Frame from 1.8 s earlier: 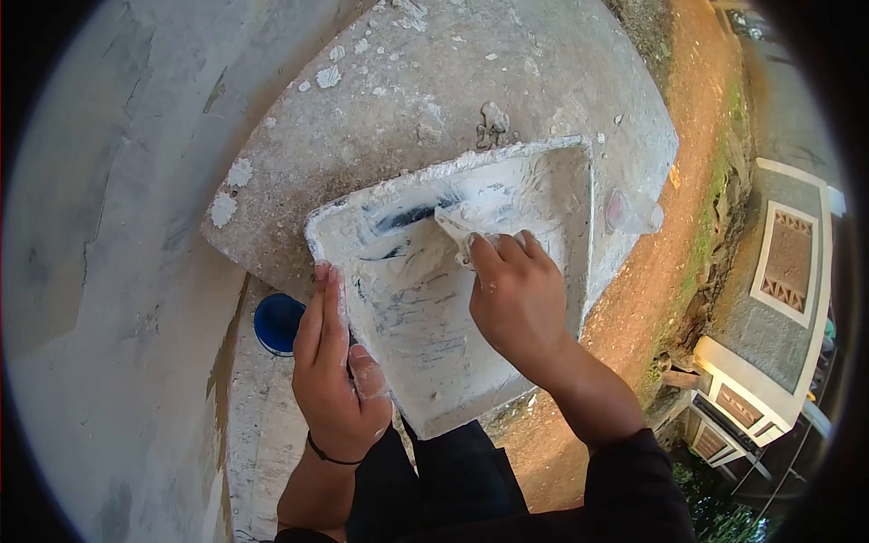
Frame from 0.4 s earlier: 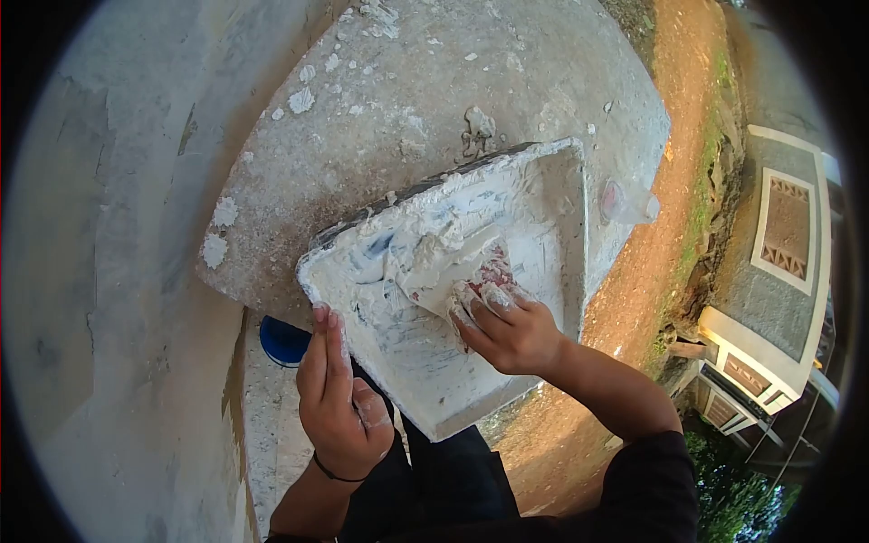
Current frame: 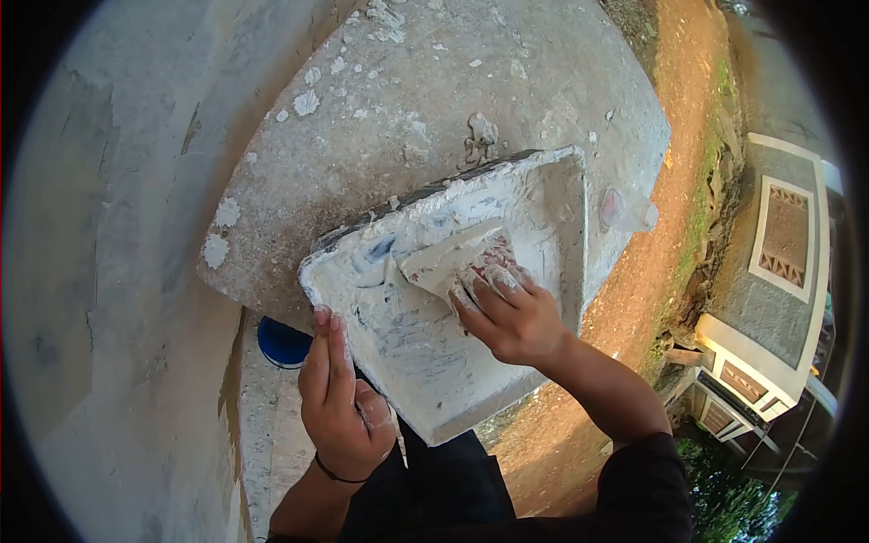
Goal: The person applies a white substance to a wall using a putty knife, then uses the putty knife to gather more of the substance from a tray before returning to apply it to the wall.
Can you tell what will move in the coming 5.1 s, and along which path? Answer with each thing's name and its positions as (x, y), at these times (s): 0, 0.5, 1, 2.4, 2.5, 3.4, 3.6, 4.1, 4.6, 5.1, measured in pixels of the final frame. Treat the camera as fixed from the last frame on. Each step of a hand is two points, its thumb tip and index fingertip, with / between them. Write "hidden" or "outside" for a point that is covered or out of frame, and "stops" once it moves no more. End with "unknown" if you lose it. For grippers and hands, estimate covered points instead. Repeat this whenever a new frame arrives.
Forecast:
plaster-coated red putty knife: (463, 262) (461, 258) (474, 294) (481, 251) (470, 247) (463, 269) (469, 281) (460, 268) (463, 260) (480, 291)
right hand: (475, 323)/(458, 302) (468, 310)/(458, 286) (477, 346)/(465, 334) (490, 293)/(477, 273) (485, 291)/(470, 269) (479, 319)/(456, 300) (481, 330)/(470, 317) (468, 323)/(451, 305) (474, 307)/(457, 287) (493, 343)/(472, 321)

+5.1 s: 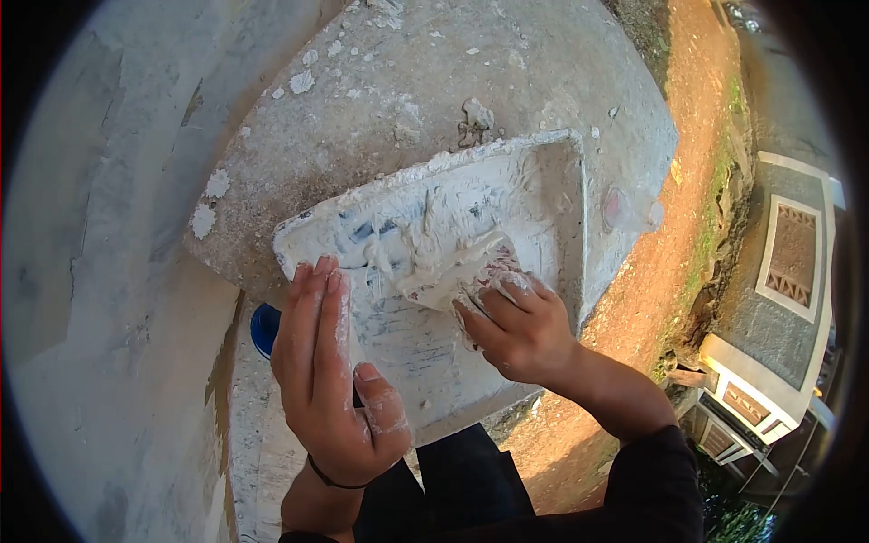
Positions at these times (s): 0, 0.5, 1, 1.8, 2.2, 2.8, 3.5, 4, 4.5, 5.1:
plaster-coated red putty knife: (466, 276) (457, 273) (459, 281) (435, 245) (448, 218) (461, 249) (418, 229) (454, 225) (482, 296) (454, 248)
right hand: (478, 334)/(456, 307) (473, 333)/(455, 308) (468, 344)/(453, 323) (428, 308)/(417, 277) (452, 276)/(436, 245) (469, 313)/(458, 288) (420, 298)/(413, 278) (460, 291)/(455, 276) (487, 361)/(480, 357) (456, 319)/(450, 305)

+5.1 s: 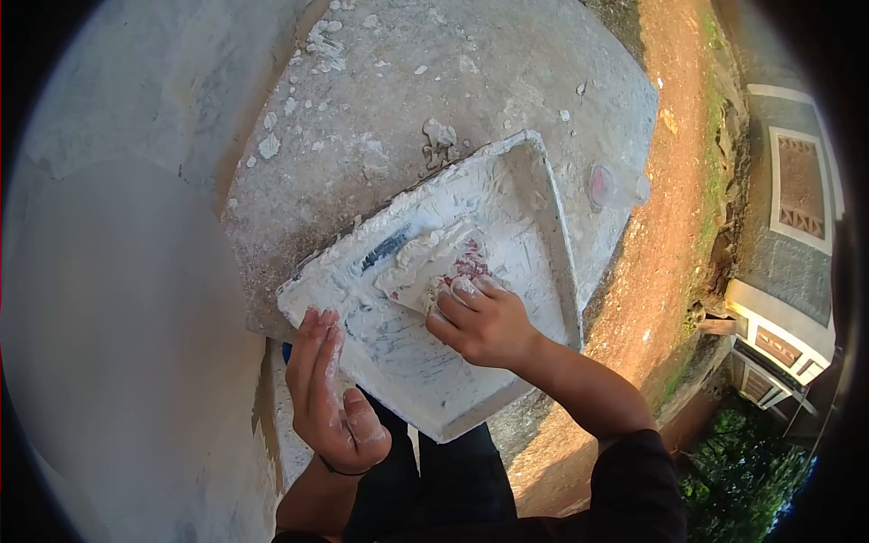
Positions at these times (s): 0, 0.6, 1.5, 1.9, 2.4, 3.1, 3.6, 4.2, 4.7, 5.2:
plaster-coated red putty knife: (437, 269) (431, 270) (413, 276) (468, 218) (436, 255) (459, 214) (456, 234) (489, 231) (429, 281) (435, 302)
left hand: (352, 396)/(326, 326) (328, 386)/(299, 312) (326, 374)/(306, 299) unknown
right hand: (450, 332)/(441, 321) (440, 333)/(430, 322) (422, 337)/(413, 328) (489, 272)/(474, 244) (450, 301)/(451, 291) (452, 256)/(450, 243) (467, 282)/(462, 268) (499, 288)/(499, 256) (447, 346)/(432, 316) (458, 358)/(441, 340)

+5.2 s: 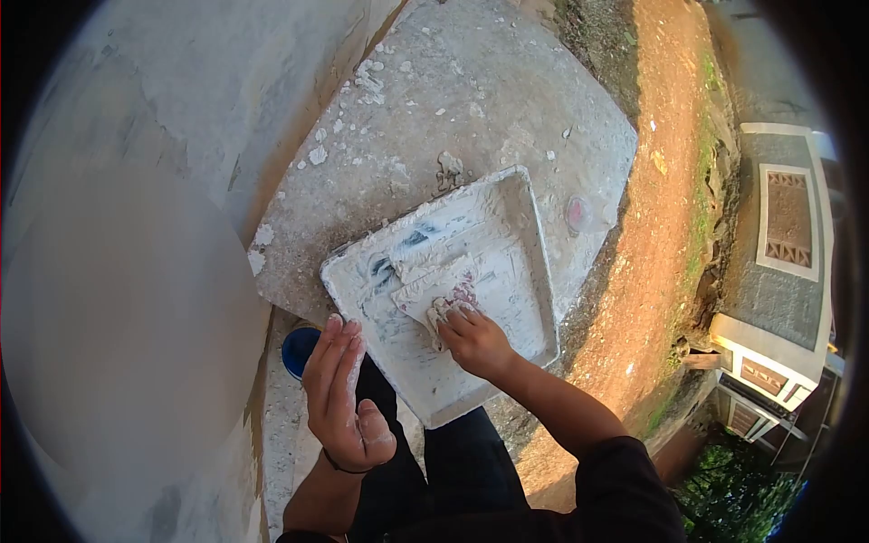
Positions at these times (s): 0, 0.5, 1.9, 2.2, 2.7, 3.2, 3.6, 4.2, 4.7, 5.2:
plaster-coated red putty knife: (437, 295) (497, 269) (502, 252) (450, 246) (464, 253) (443, 276) (447, 287) (471, 330) (502, 286) (497, 286)
left hand: (366, 405)/(350, 337) (426, 448)/(410, 382) (400, 409)/(380, 344) (358, 416)/(341, 342) (328, 410)/(319, 340) (391, 450)/(376, 388) (417, 410)/(379, 371) (441, 399)/(394, 363) (426, 385)/(390, 345) (406, 377)/(376, 337)
right hand: (452, 343)/(440, 326) (507, 298)/(503, 276) (515, 284)/(520, 264) (458, 279)/(456, 271) (481, 294)/(478, 274) (457, 317)/(449, 295) (467, 326)/(459, 316) (493, 362)/(481, 349) (531, 303)/(516, 280) (527, 298)/(510, 278)

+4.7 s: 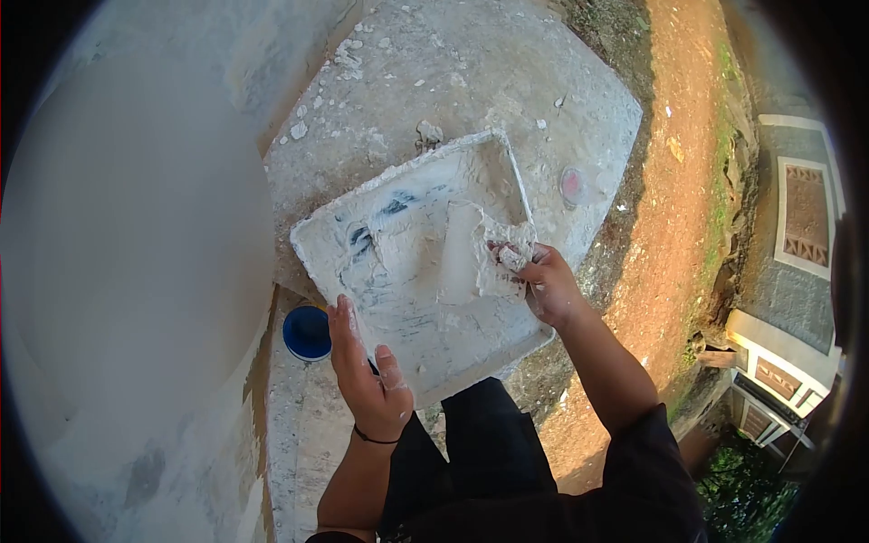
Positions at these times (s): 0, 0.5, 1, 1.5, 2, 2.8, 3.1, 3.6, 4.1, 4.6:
plaster-coated red putty knife: (479, 254) (474, 253) (472, 381) hidden hidden hidden hidden hidden hidden hidden
left hand: (382, 349)/(347, 306) (363, 340)/(336, 298) outside unknown
right hand: (510, 272)/(495, 248) (506, 266)/(489, 245) (541, 385)/(507, 346) unknown

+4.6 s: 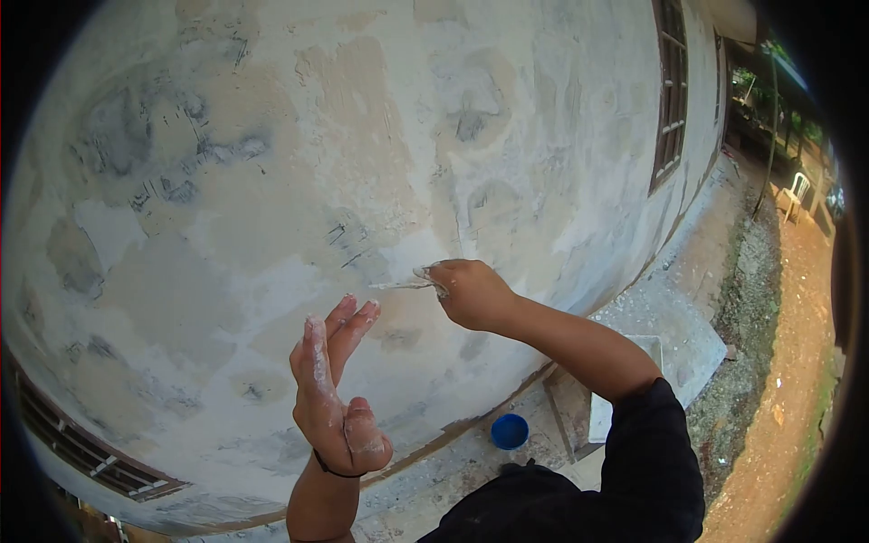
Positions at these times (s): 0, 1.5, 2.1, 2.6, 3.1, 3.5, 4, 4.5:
plaster-coated red putty knife: (411, 282) (388, 209) (378, 184) (374, 26) (341, 80) (396, 231) (383, 191) outside
left hand: (363, 398)/(302, 309) (355, 200)/(347, 109) (320, 227)/(304, 121) (295, 228)/(279, 127) (293, 240)/(248, 135) (310, 261)/(269, 165) (316, 294)/(273, 190) (290, 252)/(227, 170)
right hand: (441, 288)/(433, 282) (408, 247)/(396, 231) (394, 159)/(380, 156) outside (369, 102)/(364, 96) (415, 266)/(399, 253) (416, 186)/(398, 185) outside

